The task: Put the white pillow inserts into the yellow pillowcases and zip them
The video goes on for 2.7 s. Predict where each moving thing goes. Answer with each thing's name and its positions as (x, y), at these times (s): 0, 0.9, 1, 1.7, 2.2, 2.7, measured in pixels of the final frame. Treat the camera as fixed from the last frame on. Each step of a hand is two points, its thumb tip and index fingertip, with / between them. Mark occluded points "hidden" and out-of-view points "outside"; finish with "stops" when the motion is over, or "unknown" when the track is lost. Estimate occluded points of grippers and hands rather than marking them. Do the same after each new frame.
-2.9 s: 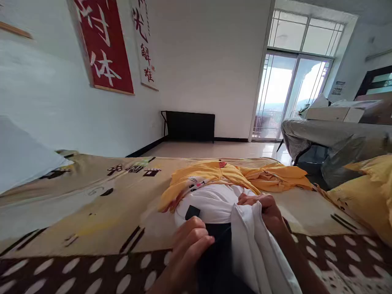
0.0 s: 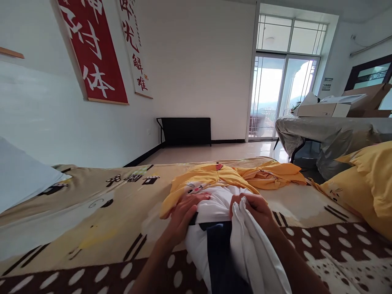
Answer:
left hand: (197, 204)/(210, 199) (202, 202)/(206, 202) (208, 206)/(213, 203) (204, 197)/(206, 198) (212, 201)/(210, 200) (204, 201)/(207, 201)

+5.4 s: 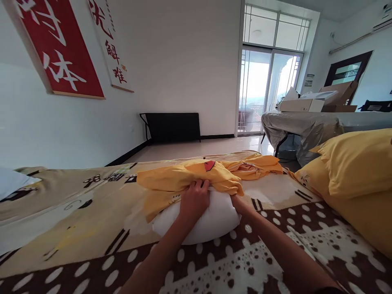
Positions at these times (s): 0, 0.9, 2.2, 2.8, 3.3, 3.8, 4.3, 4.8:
white pillow insert: (207, 219) (145, 176) (142, 202) (170, 180) (194, 162) (201, 213) (198, 193) (201, 192)
yellow rabbit-print pillowcase: (189, 177) (136, 77) (84, 111) (106, 78) (220, 92) (231, 166) (241, 201) (242, 213)
left hand: (204, 189)/(206, 186) (226, 113)/(224, 121) (196, 122)/(195, 129) (199, 113)/(200, 124) (133, 67)/(150, 70) (173, 176)/(178, 175) (175, 224)/(184, 223) (189, 209)/(196, 200)

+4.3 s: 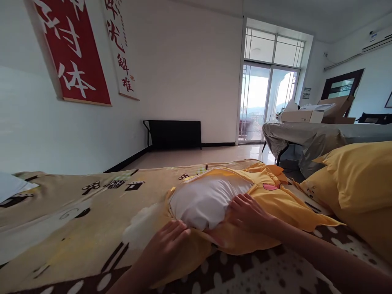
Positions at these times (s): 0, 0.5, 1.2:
white pillow insert: (205, 202) (209, 201) (212, 187)
yellow rabbit-print pillowcase: (251, 212) (253, 225) (223, 218)
left hand: (183, 235)/(191, 234) (197, 220)/(203, 210) (187, 190)/(184, 194)
right hand: (230, 220)/(231, 211) (230, 238)/(233, 233) (240, 185)/(250, 189)

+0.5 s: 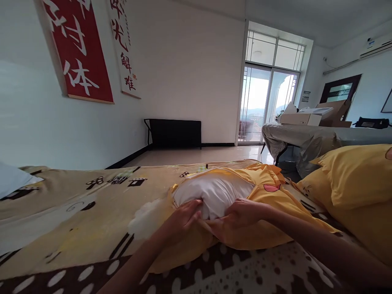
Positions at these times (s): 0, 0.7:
white pillow insert: (211, 194) (214, 182)
yellow rabbit-print pillowcase: (251, 216) (224, 211)
left hand: (201, 211)/(205, 203) (191, 184)/(188, 187)
right hand: (230, 228)/(233, 224) (240, 181)/(249, 185)

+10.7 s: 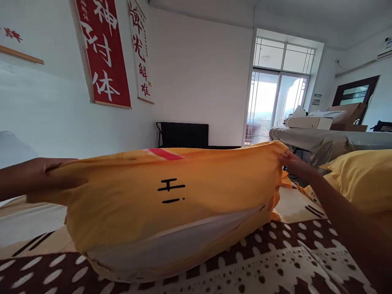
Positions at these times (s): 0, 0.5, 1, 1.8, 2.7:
white pillow insert: (178, 245) (179, 198) (211, 195) (205, 202) hidden
yellow rabbit-print pillowcase: (171, 200) (185, 148) (206, 165) (204, 162) (185, 205)
right hand: (276, 163)/(271, 158) (263, 103)/(266, 100) (192, 122)/(189, 117) (263, 142)/(250, 130) (275, 176)/(264, 163)

